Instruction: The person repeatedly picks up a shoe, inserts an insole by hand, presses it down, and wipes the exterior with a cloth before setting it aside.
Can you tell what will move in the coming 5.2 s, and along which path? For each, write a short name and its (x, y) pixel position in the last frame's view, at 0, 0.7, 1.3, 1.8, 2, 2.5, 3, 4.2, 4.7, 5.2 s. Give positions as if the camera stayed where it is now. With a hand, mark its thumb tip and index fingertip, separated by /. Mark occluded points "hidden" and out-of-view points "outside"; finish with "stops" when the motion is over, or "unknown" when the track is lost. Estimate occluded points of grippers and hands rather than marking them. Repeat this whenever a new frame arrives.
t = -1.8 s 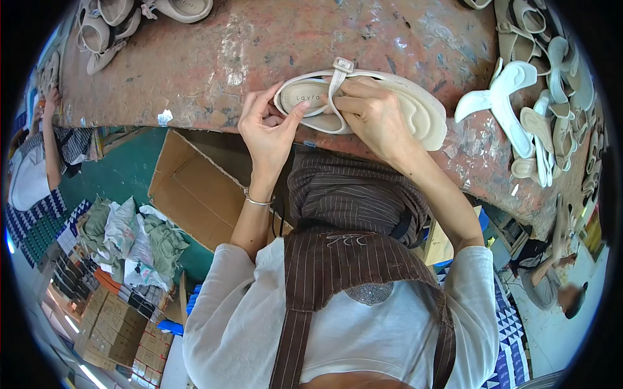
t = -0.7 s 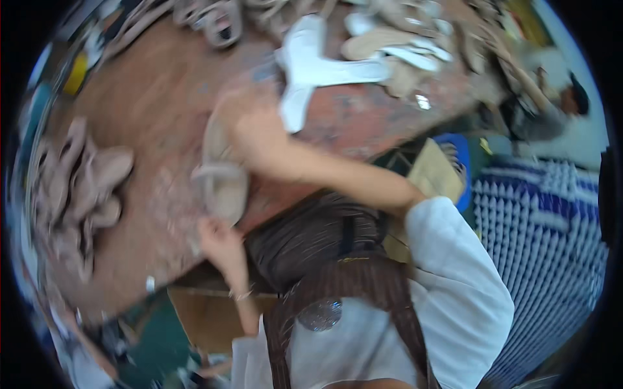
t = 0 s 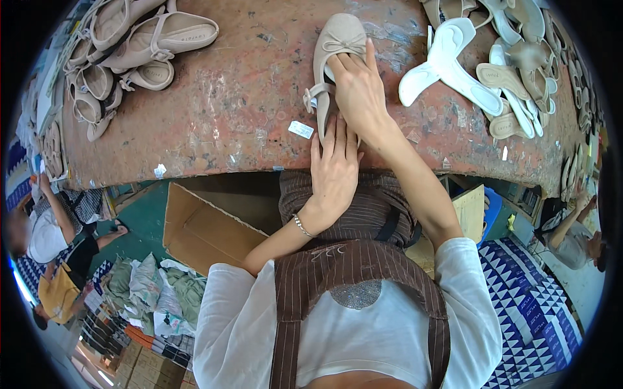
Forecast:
beige strap shoe with bow: (338, 78) (340, 78) hidden (115, 4) (115, 4) hidden hidden hidden hidden hidden
beige strap shoe with bow: hidden hidden outside outside (348, 58) (314, 104) (295, 106) (340, 103) (341, 85) (336, 82)
beige insole with white underside: (455, 73) (455, 73) (467, 65) (500, 96) (477, 100) (346, 105) (314, 106) (345, 92) (345, 84) (340, 83)
left hand: (355, 154)/(347, 124) (349, 153)/(346, 130) (73, 68)/(55, 76) outside (277, 56)/(282, 52) (271, 120)/(236, 107) (272, 114)/(248, 106) (338, 158)/(325, 153) (362, 151)/(354, 117) (359, 148)/(353, 120)
right hand: (338, 80)/(328, 56) (336, 73)/(338, 63) (441, 84)/(430, 71) (520, 89)/(505, 63) (497, 100)/(468, 72) (339, 116)/(325, 109) (304, 115)/(293, 111) (361, 54)/(365, 45) (348, 95)/(336, 71) (337, 107)/(341, 84)

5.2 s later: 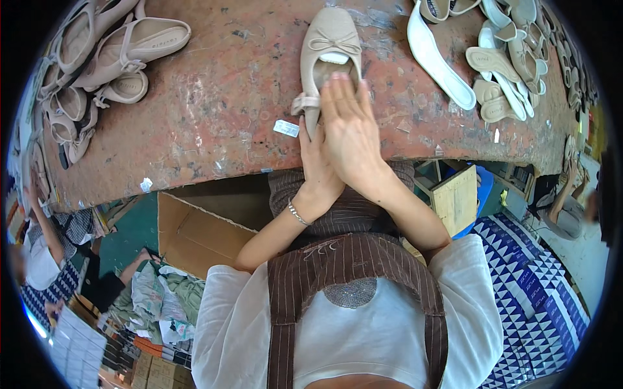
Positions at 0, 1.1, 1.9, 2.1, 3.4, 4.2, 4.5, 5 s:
beige strap shoe with bow: hidden hidden (246, 35) (266, 26) (325, 119) (328, 122) (327, 109) (348, 74)
beige insole with white underside: (493, 62) (486, 69) (556, 83) (575, 108) (339, 121) (340, 121) (339, 109) (356, 103)
right hand: (330, 99)/(334, 74) (493, 82)/(492, 59) (561, 71)/(564, 69) unknown

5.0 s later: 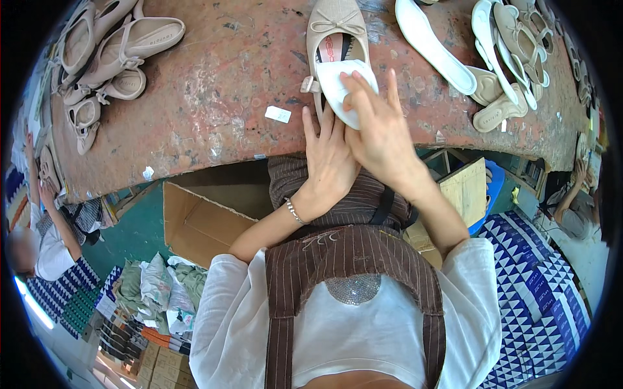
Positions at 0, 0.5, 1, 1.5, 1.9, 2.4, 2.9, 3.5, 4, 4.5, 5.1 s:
beige strap shoe with bow: (338, 60) (332, 60) (314, 62) (164, 29) (107, 28) stops
beige strap shoe with bow: outside outside outside outside outside outside (290, 91) (287, 93) (290, 94) (303, 54) (313, 50)
beige insole with white underside: (345, 88) (339, 57) (330, 58) hidden hidden hidden hidden hidden hidden hidden hidden
beige insole with white underside: (490, 47) (490, 47) (490, 47) (497, 42) (490, 31) (502, 113) (369, 85) (309, 90) (309, 93) (326, 78) (319, 51)
left hand: (362, 143)/(356, 109) (354, 134)/(348, 107) (348, 136)/(344, 112) (180, 92)/(166, 80) outside (277, 0)/outside (252, 111)/(217, 103) (249, 102)/(237, 97) (234, 100)/(235, 99) (350, 143)/(341, 118) (339, 130)/(339, 108)
right hand: (355, 109)/(349, 93) (341, 66)/(342, 49) (326, 62)/(331, 45) (472, 55)/(481, 33) (508, 69)/(522, 45) (521, 104)/(509, 79) (370, 100)/(354, 84) (297, 103)/(290, 98) (308, 109)/(297, 96) (346, 89)/(336, 76) (318, 62)/(320, 39)

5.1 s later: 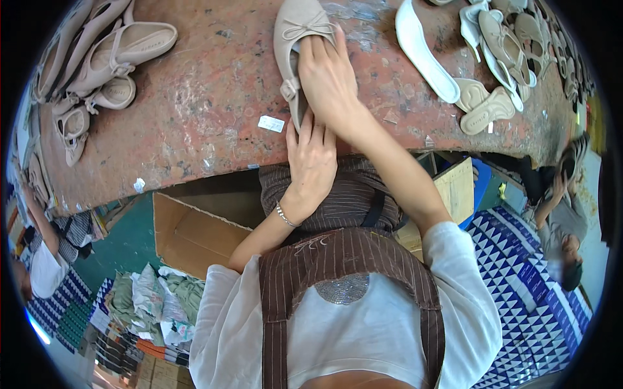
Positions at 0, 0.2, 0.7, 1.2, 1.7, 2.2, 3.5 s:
beige strap shoe with bow: (304, 60) (301, 62) (291, 55) (282, 55) outside outside hidden
beige strap shoe with bow: hidden hidden hidden hidden hidden outside (276, 111)
beige insole with white underside: hidden hidden hidden hidden (496, 42) (491, 73) (297, 107)
left hand: (329, 138)/(328, 117) (331, 140)/(330, 115) (323, 139)/(320, 119) (308, 113)/(299, 104) unknown
right hand: (308, 71)/(309, 48) (308, 86)/(310, 59) (294, 64)/(297, 42) (295, 64)/(284, 55) (490, 47)/(487, 36) (508, 65)/(472, 33) (279, 124)/(259, 119)

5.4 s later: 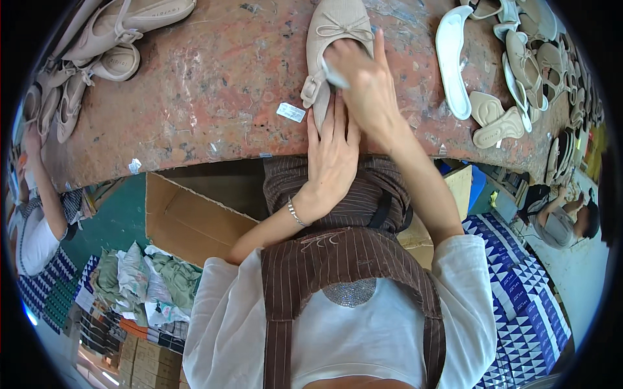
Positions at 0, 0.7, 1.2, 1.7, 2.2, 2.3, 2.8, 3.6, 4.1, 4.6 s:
beige strap shoe with bow: (336, 60) (340, 58) (329, 54) (303, 48) hidden hidden hidden hidden hidden hidden
beige strap shoe with bow: outside outside outside outside outside outside outside (277, 88) (279, 86) (286, 86)
beige insole with white underside: (499, 128) (499, 128) (499, 128) (499, 128) (492, 131) (501, 131) (461, 123) (345, 78) (287, 82) (293, 85)
left hand: (356, 134)/(350, 104) (354, 137)/(353, 110) (346, 134)/(344, 111) (342, 111)/(338, 92) unknown
right hand: (347, 74)/(331, 56) (343, 73)/(348, 45) (331, 54)/(334, 53) (325, 67)/(318, 61) (497, 139)/(497, 117) (508, 135)/(512, 117) (470, 117)/(462, 88) (345, 86)/(319, 75) (284, 91)/(264, 86) (277, 104)/(243, 100)

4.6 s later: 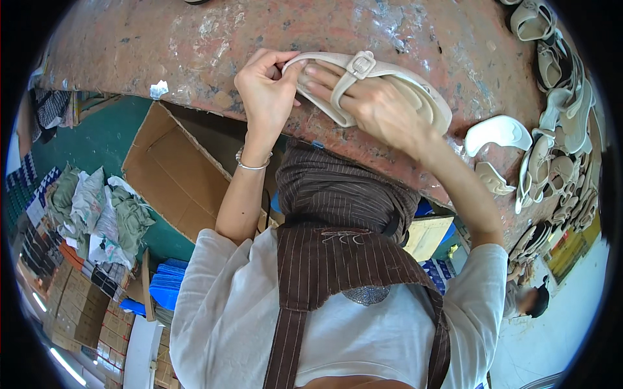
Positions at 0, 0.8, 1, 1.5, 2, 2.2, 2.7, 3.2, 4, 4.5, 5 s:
beige strap shoe with bow: (362, 89) (414, 100) (411, 92) (404, 79) (389, 67) (385, 58) hidden hidden hidden hidden hidden
beige strap shoe with bow: hidden hidden hidden hidden hidden hidden (541, 29) (538, 33) (400, 130) (386, 122) (391, 124)
beige insole with white underside: (375, 94) (427, 97) (402, 120) (409, 82) hidden hidden hidden hidden hidden hidden hidden
beige insole with white underside: (494, 179) (494, 179) (494, 179) (494, 179) (494, 179) (494, 179) (479, 167) (475, 164) (394, 125) (385, 121) (385, 116)
left hand: (304, 61)/(298, 56) (398, 166)/(405, 139) (396, 159)/(407, 126) (387, 151)/(397, 129) (381, 145)/(390, 124) (385, 139)/(392, 120) unknown
right hand: (351, 103)/(322, 81) (446, 113)/(462, 98) (404, 143)/(409, 126) (409, 77)/(412, 66) (394, 72)/(397, 63) (401, 74)/(398, 66) (492, 162)/(503, 191) (491, 174)/(481, 147) (391, 140)/(388, 127) (372, 130)/(365, 109) (388, 139)/(383, 125)

